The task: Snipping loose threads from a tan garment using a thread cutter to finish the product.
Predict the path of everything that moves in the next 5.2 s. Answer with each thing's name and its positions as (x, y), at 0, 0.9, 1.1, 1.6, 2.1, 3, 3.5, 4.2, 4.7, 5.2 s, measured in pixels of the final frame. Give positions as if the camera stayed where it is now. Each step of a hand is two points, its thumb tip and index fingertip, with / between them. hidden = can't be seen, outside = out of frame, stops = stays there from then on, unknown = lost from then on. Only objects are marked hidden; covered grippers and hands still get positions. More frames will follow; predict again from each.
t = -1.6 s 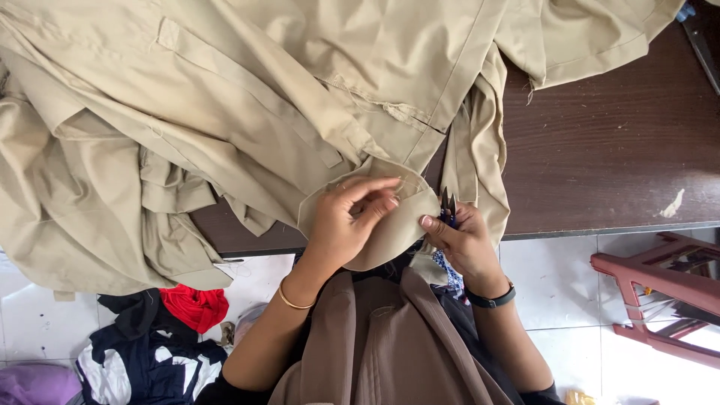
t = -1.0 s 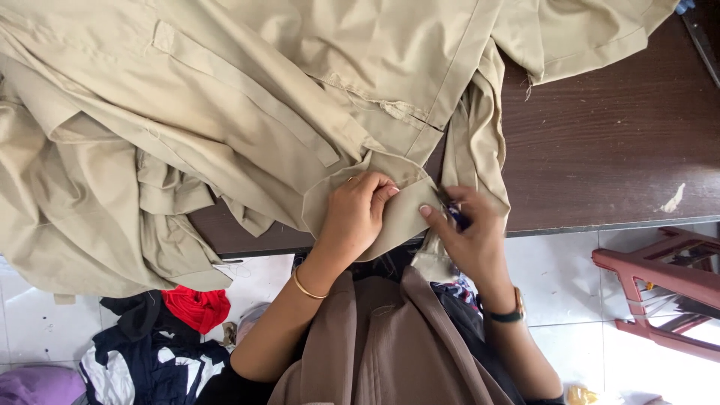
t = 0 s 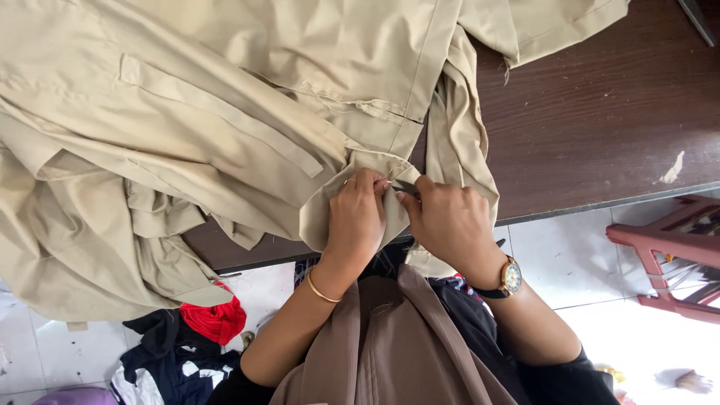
dark thread cutter: (408, 189) (400, 190) (397, 192) (397, 202) (405, 200) (397, 197) (392, 199) (430, 208) (421, 202) (429, 203)
left hand: (389, 180)/(377, 188) (369, 180)/(362, 188) (365, 188)/(364, 195) (365, 186)/(361, 193) (353, 186)/(354, 199) (371, 189)/(363, 201) (375, 193)/(365, 203) (376, 203)/(374, 199) (373, 202)/(369, 204) (237, 285)/(236, 292)
right hand: (407, 199)/(427, 202) (399, 195)/(416, 202) (396, 198)/(411, 204) (388, 210)/(409, 212) (395, 208)/(417, 214) (392, 204)/(409, 203) (394, 203)/(408, 208) (398, 219)/(427, 204) (406, 208)/(398, 195) (405, 202)/(414, 221)

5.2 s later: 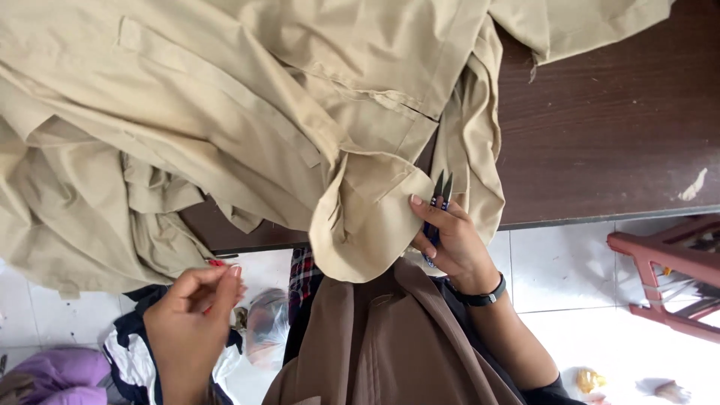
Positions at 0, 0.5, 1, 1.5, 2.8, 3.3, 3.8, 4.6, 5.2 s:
tan shirt: (319, 90) (317, 93) (314, 94) (311, 96) (309, 92) (306, 92) (296, 93) (305, 93) (309, 93)
dark thread cutter: (439, 202) (427, 210) (380, 243) (379, 225) (372, 235) (362, 222) (358, 230) (357, 228) (336, 226)
left hand: (233, 271)/(231, 278) (298, 285)/(258, 243) (319, 246)/(317, 224) (311, 251)/(310, 226) (276, 242)/(283, 228) (274, 236)/(281, 221) (327, 269)/(331, 263) (308, 220)/(310, 223) (315, 226)/(313, 233)
right hand: (414, 200)/(421, 221) (403, 204)/(403, 218) (380, 238)/(358, 224) (357, 225)/(359, 226) (340, 231)/(334, 212) (336, 218)/(333, 217) (332, 228)/(332, 228) (345, 236)/(352, 221) (337, 234)/(343, 224)

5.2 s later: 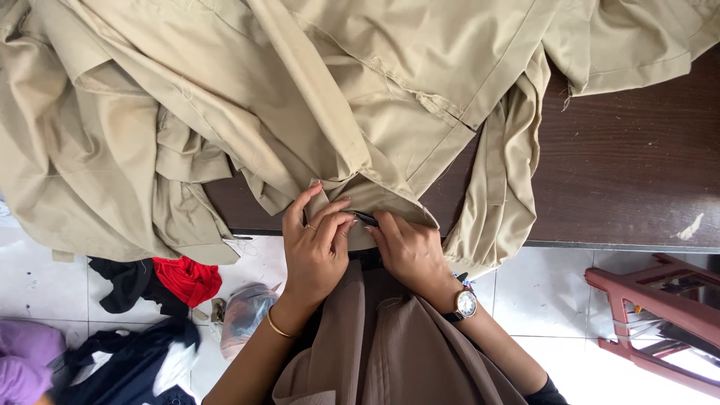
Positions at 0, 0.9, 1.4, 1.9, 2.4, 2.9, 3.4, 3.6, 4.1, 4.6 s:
dark thread cutter: (369, 219) (446, 201) (444, 189) (448, 194) (454, 208) (447, 206) (448, 210) (447, 216) (444, 213) (441, 211)
left hand: (355, 215)/(352, 222) (394, 209)/(375, 170) (369, 178)/(376, 178) (347, 280)/(351, 281) (366, 241)/(383, 227) (415, 205)/(408, 190) (425, 200)/(422, 190) (426, 204)/(422, 190) (413, 199)/(414, 192) (399, 201)/(403, 202)
right hand: (370, 227)/(375, 218) (418, 193)/(414, 188) (423, 187)/(422, 185) (427, 207)/(426, 197) (440, 205)/(453, 230) (442, 204)/(438, 233) (437, 205)/(436, 233) (432, 210)/(432, 236) (428, 208)/(430, 237) (426, 208)/(421, 230)

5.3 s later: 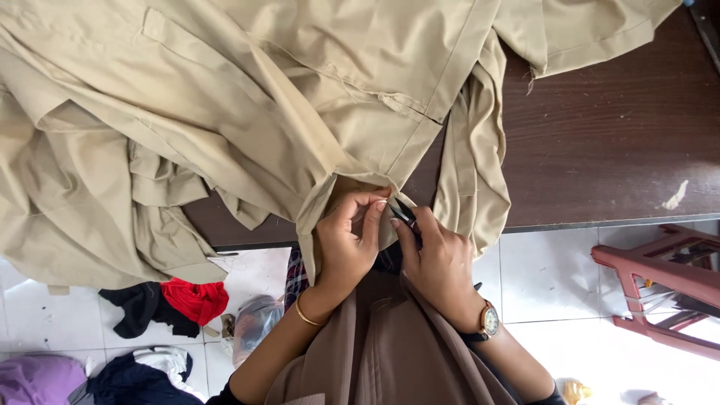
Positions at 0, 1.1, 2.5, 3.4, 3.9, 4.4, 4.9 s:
dark thread cutter: (407, 216) (460, 201) (425, 196) (435, 189) (438, 183) (435, 191) (431, 189)
left hand: (381, 198)/(384, 199) (351, 274)/(336, 303) (396, 266)/(380, 203) (412, 309)/(424, 261) (411, 274)/(416, 268) (367, 182)/(359, 171) (338, 201)/(341, 198)
right hand: (397, 223)/(411, 223) (433, 192)/(435, 206) (397, 201)/(413, 219) (421, 191)/(416, 198) (424, 185)/(418, 194) (409, 188)/(410, 193) (408, 190)/(407, 192)

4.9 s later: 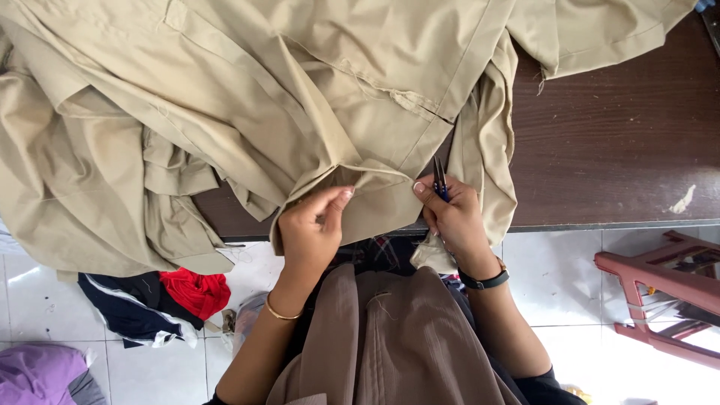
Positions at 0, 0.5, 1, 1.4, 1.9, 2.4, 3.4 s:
dark thread cutter: (440, 185) (441, 185) (441, 188) (444, 201) (435, 208) (414, 204) (432, 201)
left hand: (348, 193)/(351, 189) (363, 175)/(361, 174) (362, 306)/(357, 285) (380, 228)/(381, 202) (397, 206)/(397, 190) (394, 204)/(395, 179) (394, 212)/(398, 184)
right hand: (417, 185)/(416, 187) (417, 187)/(416, 188) (417, 189)/(412, 196) (419, 208)/(415, 196) (404, 210)/(402, 196) (406, 214)/(414, 209) (391, 212)/(397, 194)

